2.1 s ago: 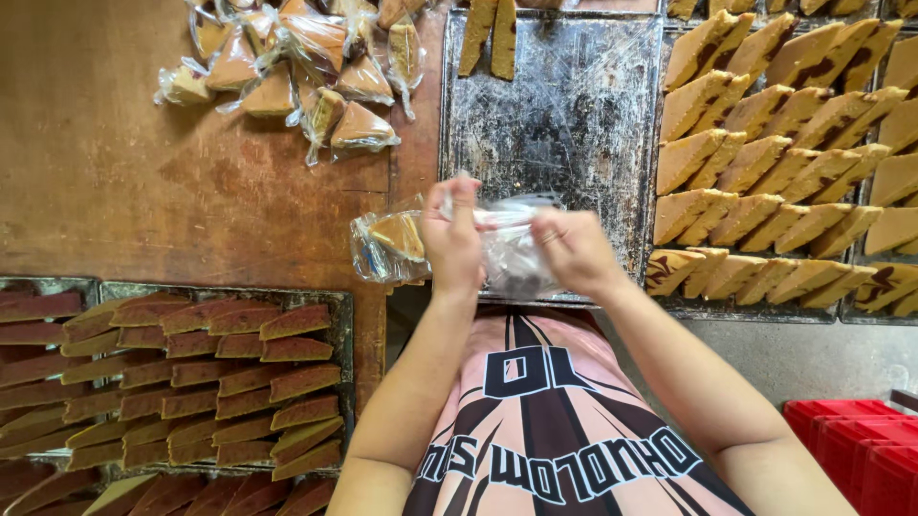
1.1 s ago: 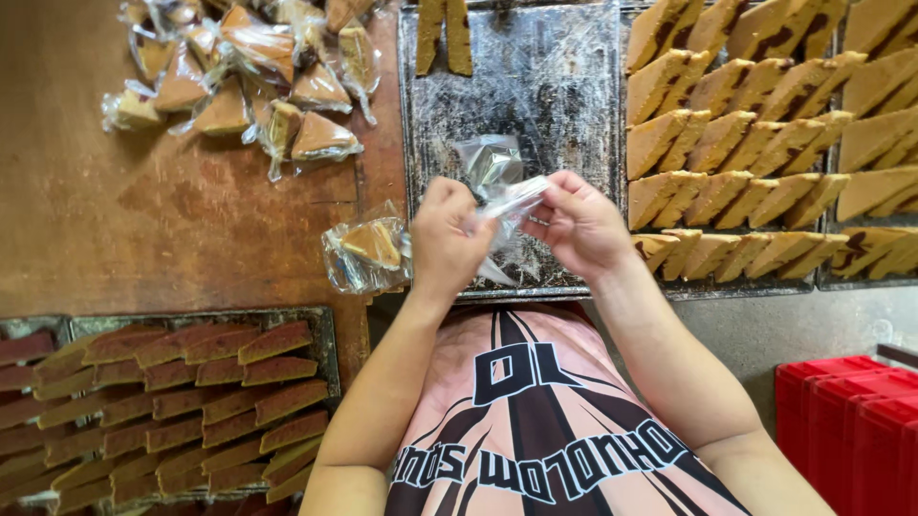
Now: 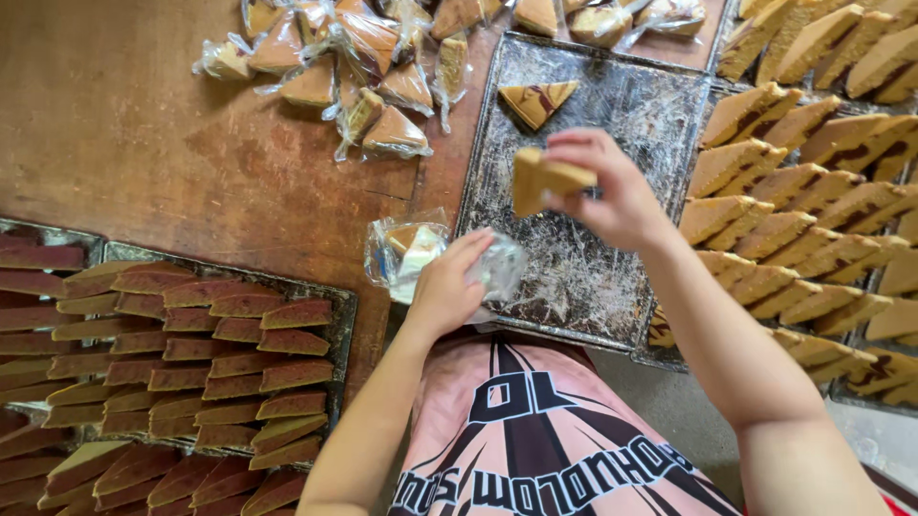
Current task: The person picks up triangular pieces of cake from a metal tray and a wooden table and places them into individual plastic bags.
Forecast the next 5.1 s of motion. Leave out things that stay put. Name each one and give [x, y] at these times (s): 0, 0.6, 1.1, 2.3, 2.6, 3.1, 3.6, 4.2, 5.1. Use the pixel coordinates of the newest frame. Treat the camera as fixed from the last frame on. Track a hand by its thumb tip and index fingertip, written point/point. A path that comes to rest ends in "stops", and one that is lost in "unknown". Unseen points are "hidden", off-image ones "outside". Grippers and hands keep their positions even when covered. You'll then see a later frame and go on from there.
triangular marbled cake slice: [545, 179] [579, 272] [594, 311] [578, 322] [570, 334] [558, 354] hidden hidden hidden
clear plastic bag: [498, 267] [565, 268] [585, 289] [567, 306] [555, 282] [551, 337] hidden hidden hidden
bunch of clear plastic bags: [419, 265] [472, 262] [489, 310] [475, 297] [475, 254] [474, 287] [515, 311] [537, 317] [503, 278]
clear plastic bag: hidden hidden hidden hidden hidden hidden hidden [544, 287] [604, 251]
left hand: [470, 280]/[487, 237] [556, 285]/[575, 243] [553, 314]/[578, 276] [567, 292]/[581, 245] [553, 278]/[560, 271] [555, 311]/[557, 304] [503, 259]/[496, 262] [553, 236]/[543, 246] [593, 294]/[574, 293]
right hand: [548, 202]/[545, 161] [565, 297]/[582, 271] [589, 253]/[585, 242] [559, 288]/[562, 283] [562, 273]/[555, 265] [546, 296]/[547, 301] [550, 286]/[535, 225] [537, 290]/[553, 285] [599, 295]/[596, 266]

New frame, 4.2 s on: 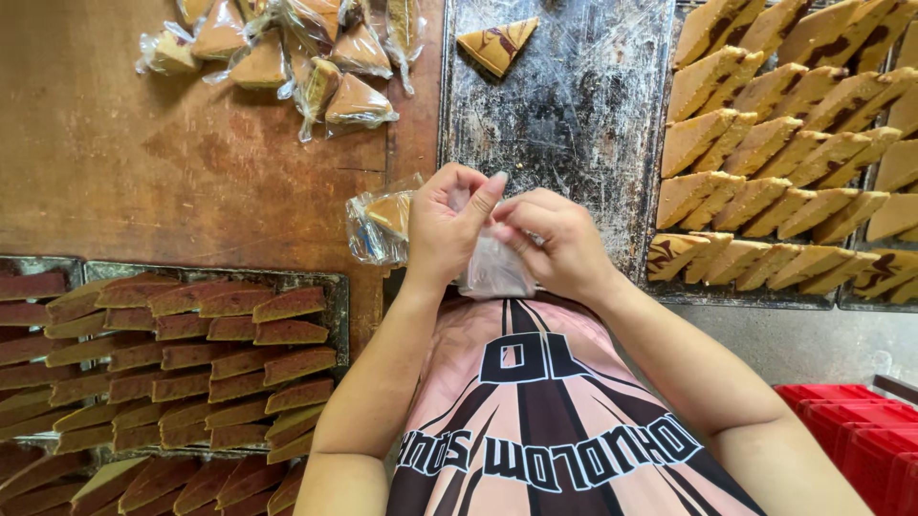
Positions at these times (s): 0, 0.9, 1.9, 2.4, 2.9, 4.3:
triangular marbled cake slice: [496, 44] [496, 44] [494, 81] [558, 218] [554, 258] [577, 270]
bunch of clear plastic bags: [495, 268] [462, 235] [360, 257] [464, 201] [440, 198] [488, 226]
clear plastic bag: [499, 236] [563, 193] [438, 238] [530, 194] [547, 242] [551, 263]
left hand: [500, 182]/[493, 194] [556, 239]/[537, 241] [411, 260]/[416, 224] [533, 233]/[558, 190] [523, 241]/[508, 218] [546, 247]/[568, 205]
right hand: [492, 241]/[509, 233] [562, 240]/[558, 211] [501, 99]/[511, 49] [573, 214]/[573, 196] [570, 239]/[598, 244] [533, 238]/[536, 234]

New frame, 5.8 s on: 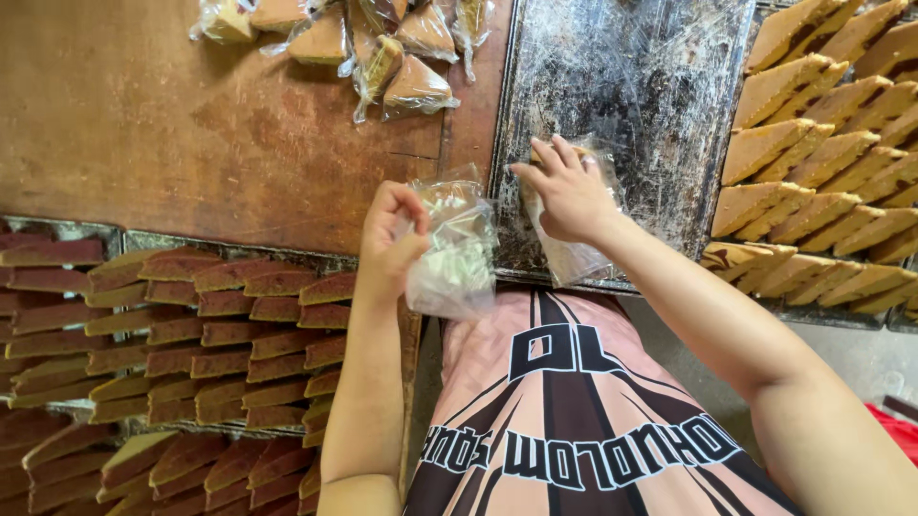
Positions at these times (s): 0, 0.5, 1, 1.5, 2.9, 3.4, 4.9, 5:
bunch of clear plastic bags: [450, 255] [459, 281] [503, 302] [556, 294] [552, 173] [547, 236] [521, 233] [520, 226]
flat stack of clear plastic bags: [577, 251] [577, 251] [577, 251] [577, 251] [577, 251] [577, 251] [571, 228] [572, 228]
clear plastic bag: hidden [489, 211] [648, 248] [789, 228] [820, 200] [734, 176] [583, 119] [569, 115]
left hand: [435, 230]/[424, 212] [413, 199]/[432, 207] [445, 202]/[467, 213] [616, 214]/[609, 192] [615, 220]/[647, 189] [559, 197]/[586, 163] [531, 162]/[501, 112] [533, 144]/[495, 109]
right hand: [547, 208]/[516, 163] [683, 38]/[685, 8] [613, 229]/[601, 244] [753, 193]/[722, 202] [744, 238]/[760, 226] [738, 231]/[763, 209] [586, 192]/[591, 152] [587, 183]/[589, 142]

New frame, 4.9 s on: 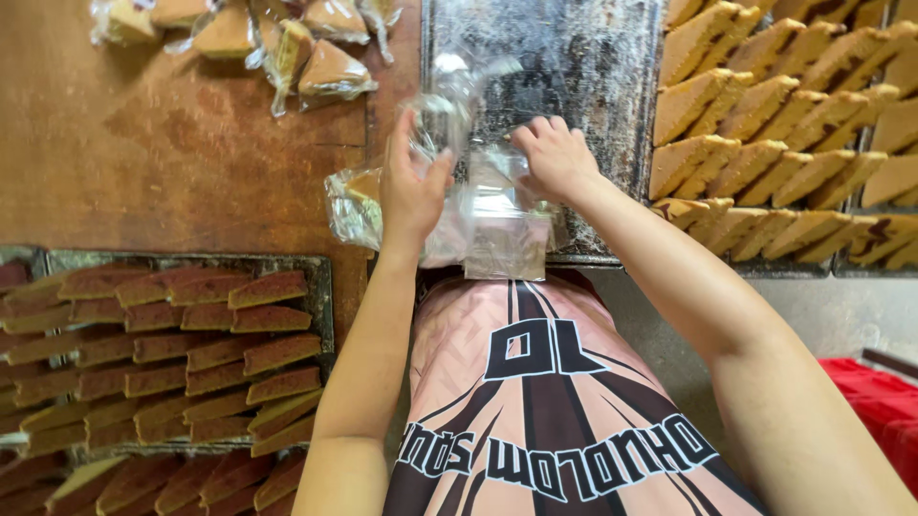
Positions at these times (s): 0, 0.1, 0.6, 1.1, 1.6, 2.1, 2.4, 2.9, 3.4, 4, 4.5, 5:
bunch of clear plastic bags: [448, 232] [449, 225] [445, 236] [546, 199] [615, 114] [577, 171] [530, 214] [638, 169] [525, 224] [523, 221] [496, 177] [465, 251]
clear plastic bag: [442, 118] [441, 113] [432, 108] [457, 122] [486, 128] [532, 138] stops
left hand: [449, 159]/[413, 111] [450, 141]/[412, 108] [451, 151]/[403, 123] [472, 164]/[462, 139] [473, 137]/[556, 137] [529, 168]/[528, 165] [546, 213]/[536, 212] [474, 95]/[486, 112] [532, 116]/[541, 158] [464, 113]/[495, 120] [495, 142]/[482, 153] [395, 160]/[419, 127]
right hand: [519, 185]/[520, 144] [520, 175]/[517, 133] [520, 181]/[536, 143] [564, 194]/[561, 195] [692, 132]/[669, 114] [632, 212]/[623, 196] [644, 201]/[665, 132] [677, 181]/[666, 178] [540, 225]/[535, 206] [517, 186]/[504, 177] [490, 198]/[514, 159] [474, 271]/[467, 268]

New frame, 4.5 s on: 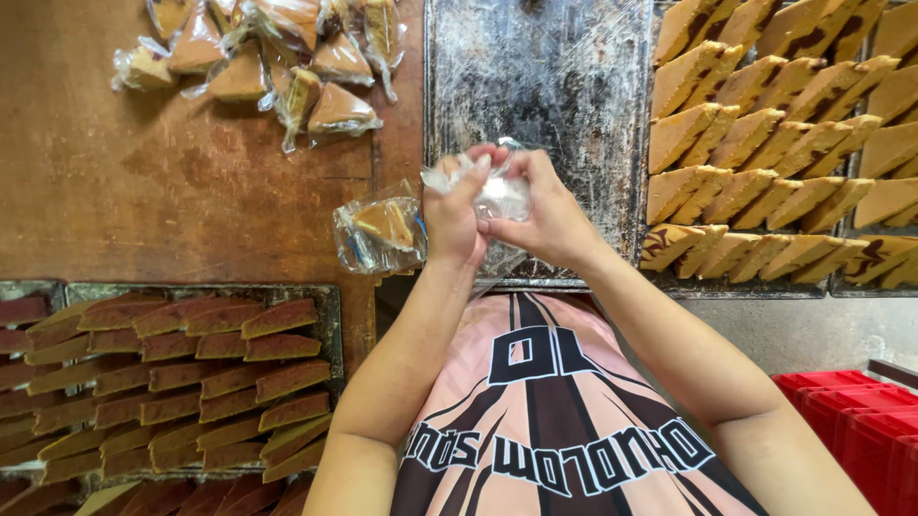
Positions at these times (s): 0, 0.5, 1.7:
bunch of clear plastic bags: [495, 196] [466, 266] [452, 273]
left hand: [492, 164]/[481, 174] [399, 182]/[421, 152] [385, 203]/[390, 214]
right hand: [489, 217]/[511, 179] [476, 287]/[469, 284] [529, 246]/[532, 229]

